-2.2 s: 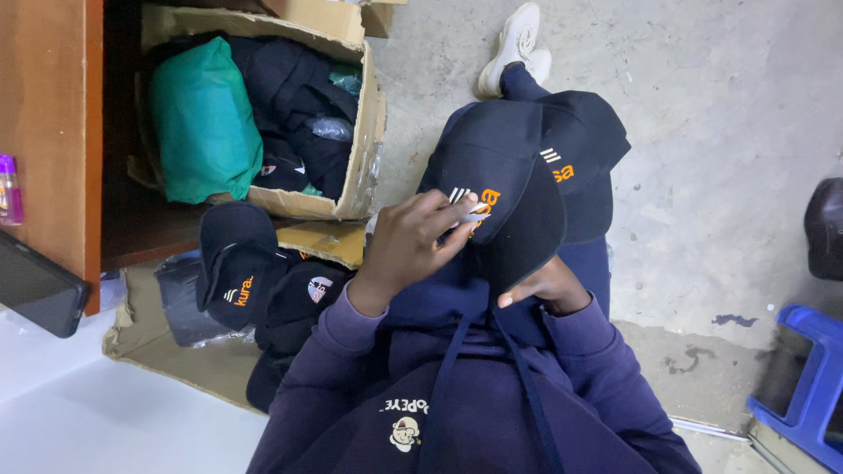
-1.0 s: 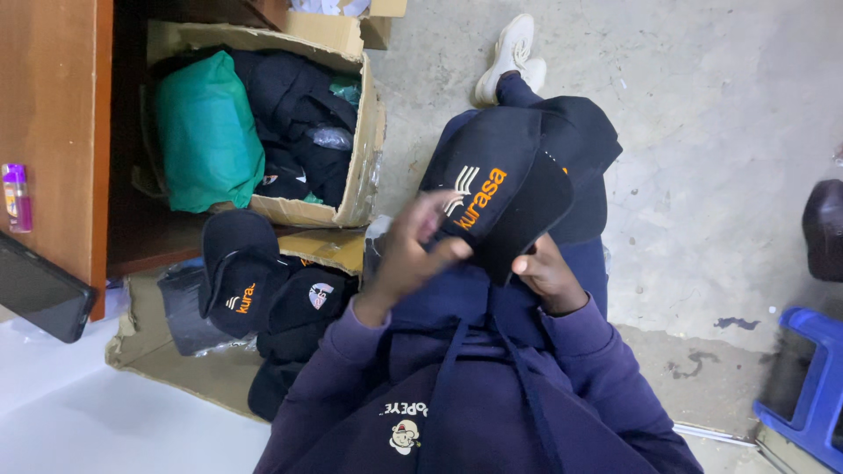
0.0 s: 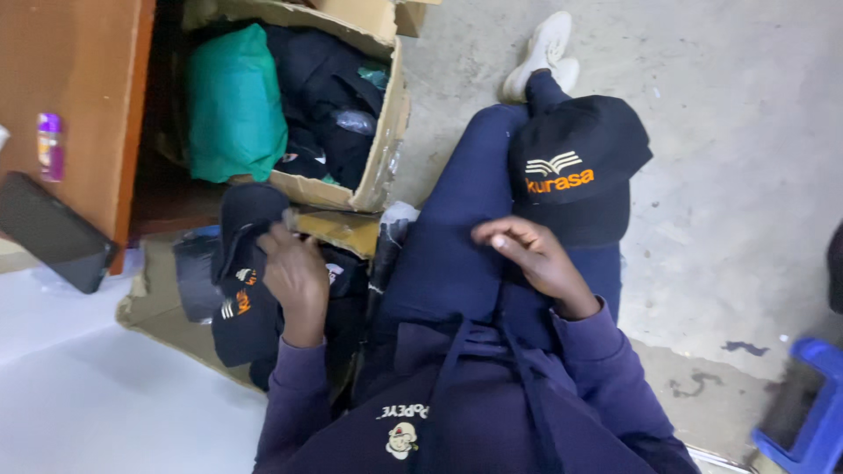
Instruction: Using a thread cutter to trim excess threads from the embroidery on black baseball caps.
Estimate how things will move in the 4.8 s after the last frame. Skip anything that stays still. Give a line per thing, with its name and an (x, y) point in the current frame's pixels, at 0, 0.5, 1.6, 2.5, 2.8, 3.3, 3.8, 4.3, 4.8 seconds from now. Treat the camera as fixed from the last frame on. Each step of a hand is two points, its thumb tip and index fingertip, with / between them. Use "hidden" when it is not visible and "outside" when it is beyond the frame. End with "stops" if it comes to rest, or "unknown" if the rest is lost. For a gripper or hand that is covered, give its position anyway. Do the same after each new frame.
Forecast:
small metal thread cutter: (290, 221) (521, 231) (464, 180) (484, 220) (488, 218) (485, 216) (487, 216) (484, 209) (478, 221)
black kurasa baseball cap: (574, 167) (574, 167) (543, 201) (527, 198) (533, 190) (528, 196) (527, 198) (524, 200) (520, 199)
left hand: (314, 248)/(283, 241) (551, 251)/(565, 231) (460, 204)/(460, 171) (486, 235)/(486, 213) (489, 234)/(491, 210) (485, 230)/(486, 222) (486, 233)/(488, 218) (488, 228)/(482, 201) (486, 241)/(479, 219)
right hand: (496, 243)/(480, 237) (640, 283)/(620, 314) (606, 243)/(566, 210) (597, 238)/(549, 209) (592, 232)/(530, 193) (590, 237)/(531, 194) (589, 247)/(533, 203) (566, 251)/(536, 219) (571, 250)/(537, 219)

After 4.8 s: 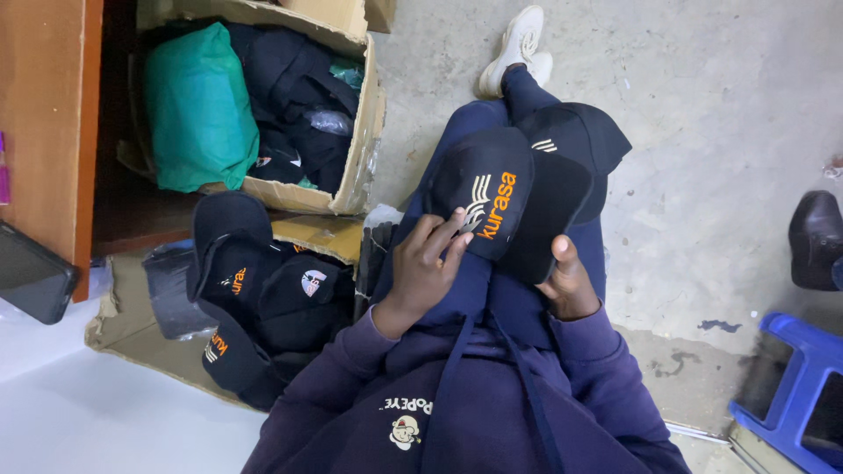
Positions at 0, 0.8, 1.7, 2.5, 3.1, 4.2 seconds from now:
right hand: (557, 247)/(522, 217) (564, 244)/(518, 213) (569, 239)/(529, 213) (593, 233)/(544, 201) (599, 231)/(542, 203) (551, 231)/(510, 205)

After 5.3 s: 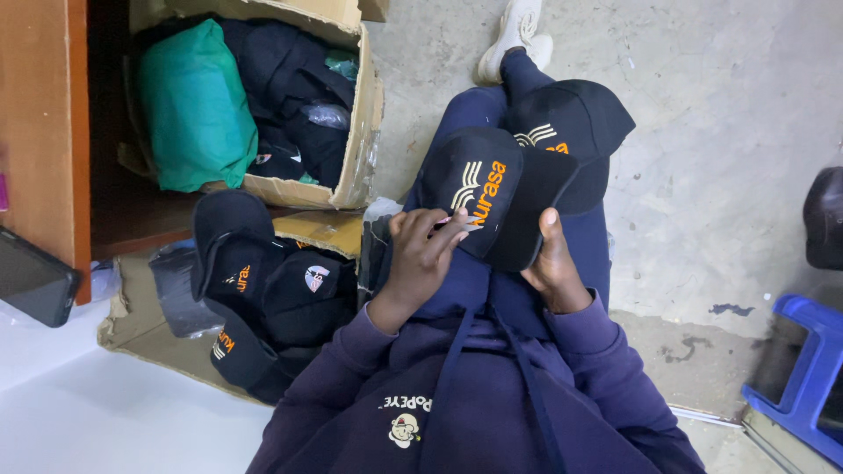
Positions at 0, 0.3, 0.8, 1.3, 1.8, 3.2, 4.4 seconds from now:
small metal thread cutter: (460, 221) (461, 220) (460, 216) (460, 214) (468, 211) (470, 208) (461, 204)
left hand: (466, 241)/(468, 220) (468, 238)/(471, 218) (465, 232)/(471, 216) (466, 231)/(470, 213) (474, 230)/(471, 209) (474, 225)/(477, 210) (461, 221)/(462, 196)
right hand: (549, 217)/(504, 193) (551, 215)/(502, 197) (555, 212)/(507, 190) (558, 213)/(510, 191) (550, 217)/(509, 191) (552, 219)/(510, 197) (542, 261)/(501, 209)

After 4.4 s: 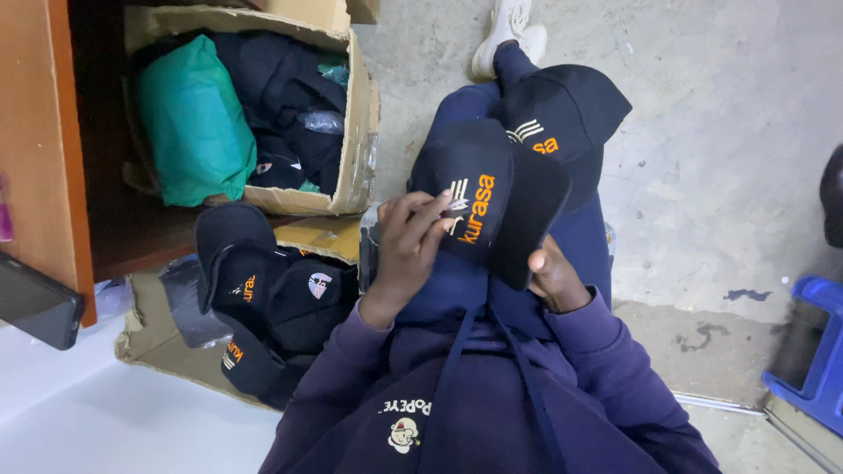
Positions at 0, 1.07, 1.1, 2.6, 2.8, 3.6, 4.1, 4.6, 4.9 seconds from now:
small metal thread cutter: (450, 208) (405, 200) (396, 194) (514, 194) (519, 211) (518, 293) (440, 264) (370, 238) (367, 236)
black kurasa baseball cap: (487, 200) (476, 193) (474, 197) (268, 315) stops
black kurasa baseball cap: (565, 126) (565, 126) (565, 126) (565, 126) (549, 143) (518, 168) (459, 175) (436, 196) (428, 197)
left hand: (451, 225)/(451, 200) (422, 213)/(427, 185) (405, 204)/(407, 179) (527, 236)/(535, 190) (516, 221)/(525, 200) (532, 284)/(522, 258) (484, 271)/(473, 210) (400, 250)/(400, 226) (397, 249)/(397, 233)
right hand: (535, 263)/(493, 210) (520, 295)/(504, 219) (523, 299)/(506, 223) (471, 284)/(472, 288) (473, 278)/(474, 287) (505, 249)/(524, 218) (474, 247)/(459, 229) (450, 234)/(461, 184) (490, 232)/(486, 250)

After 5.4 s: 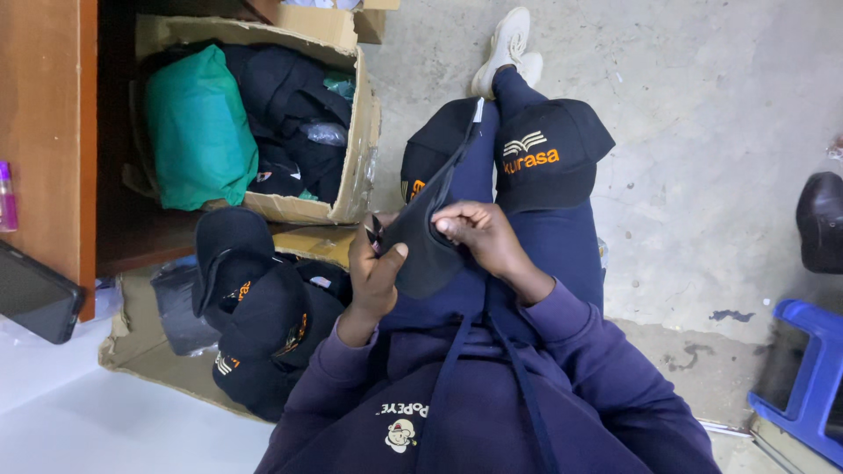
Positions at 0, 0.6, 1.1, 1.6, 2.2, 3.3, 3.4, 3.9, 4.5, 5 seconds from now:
small metal thread cutter: (374, 236) (397, 245) (393, 245) (491, 231) (439, 230) (439, 221) (437, 221) (438, 216) (439, 214) (433, 230)
black kurasa baseball cap: (435, 200) (463, 206) (458, 207) (464, 209) (470, 207) stops
left hand: (401, 248)/(401, 227) (425, 251)/(426, 237) (416, 244)/(416, 241) (487, 254)/(499, 208) (447, 246)/(444, 227) (441, 236)/(439, 220) (439, 235)/(439, 220) (436, 232)/(439, 223) (438, 228)/(438, 215) (439, 246)/(432, 226)
right hand: (440, 231)/(436, 224) (503, 201)/(499, 207) (472, 250)/(462, 251) (525, 262)/(491, 230) (529, 223)/(491, 210) (527, 223)/(485, 207) (529, 223)/(489, 209) (533, 219)/(488, 205) (532, 219)/(489, 208) (544, 213)/(492, 204)

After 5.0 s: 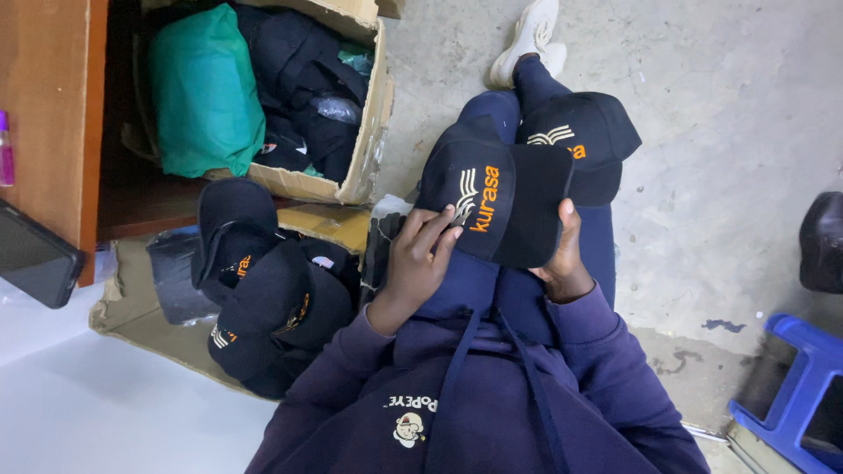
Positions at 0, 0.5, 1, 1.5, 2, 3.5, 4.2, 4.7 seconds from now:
small metal thread cutter: (457, 220) (461, 219) (463, 216) (462, 215) (462, 217) (472, 226) (478, 222) (478, 217)
left hand: (461, 237)/(456, 216) (464, 237)/(459, 218) (468, 235)/(460, 214) (465, 231)/(459, 215) (465, 233)/(461, 217) (478, 243)/(472, 224) (481, 236)/(481, 222) (475, 233)/(479, 221)
right hand: (572, 213)/(518, 197) (577, 212)/(518, 196) (582, 209)/(519, 199) (582, 208)/(519, 196) (581, 205)/(518, 190) (568, 210)/(510, 194) (544, 207)/(502, 195) (550, 199)/(501, 202)

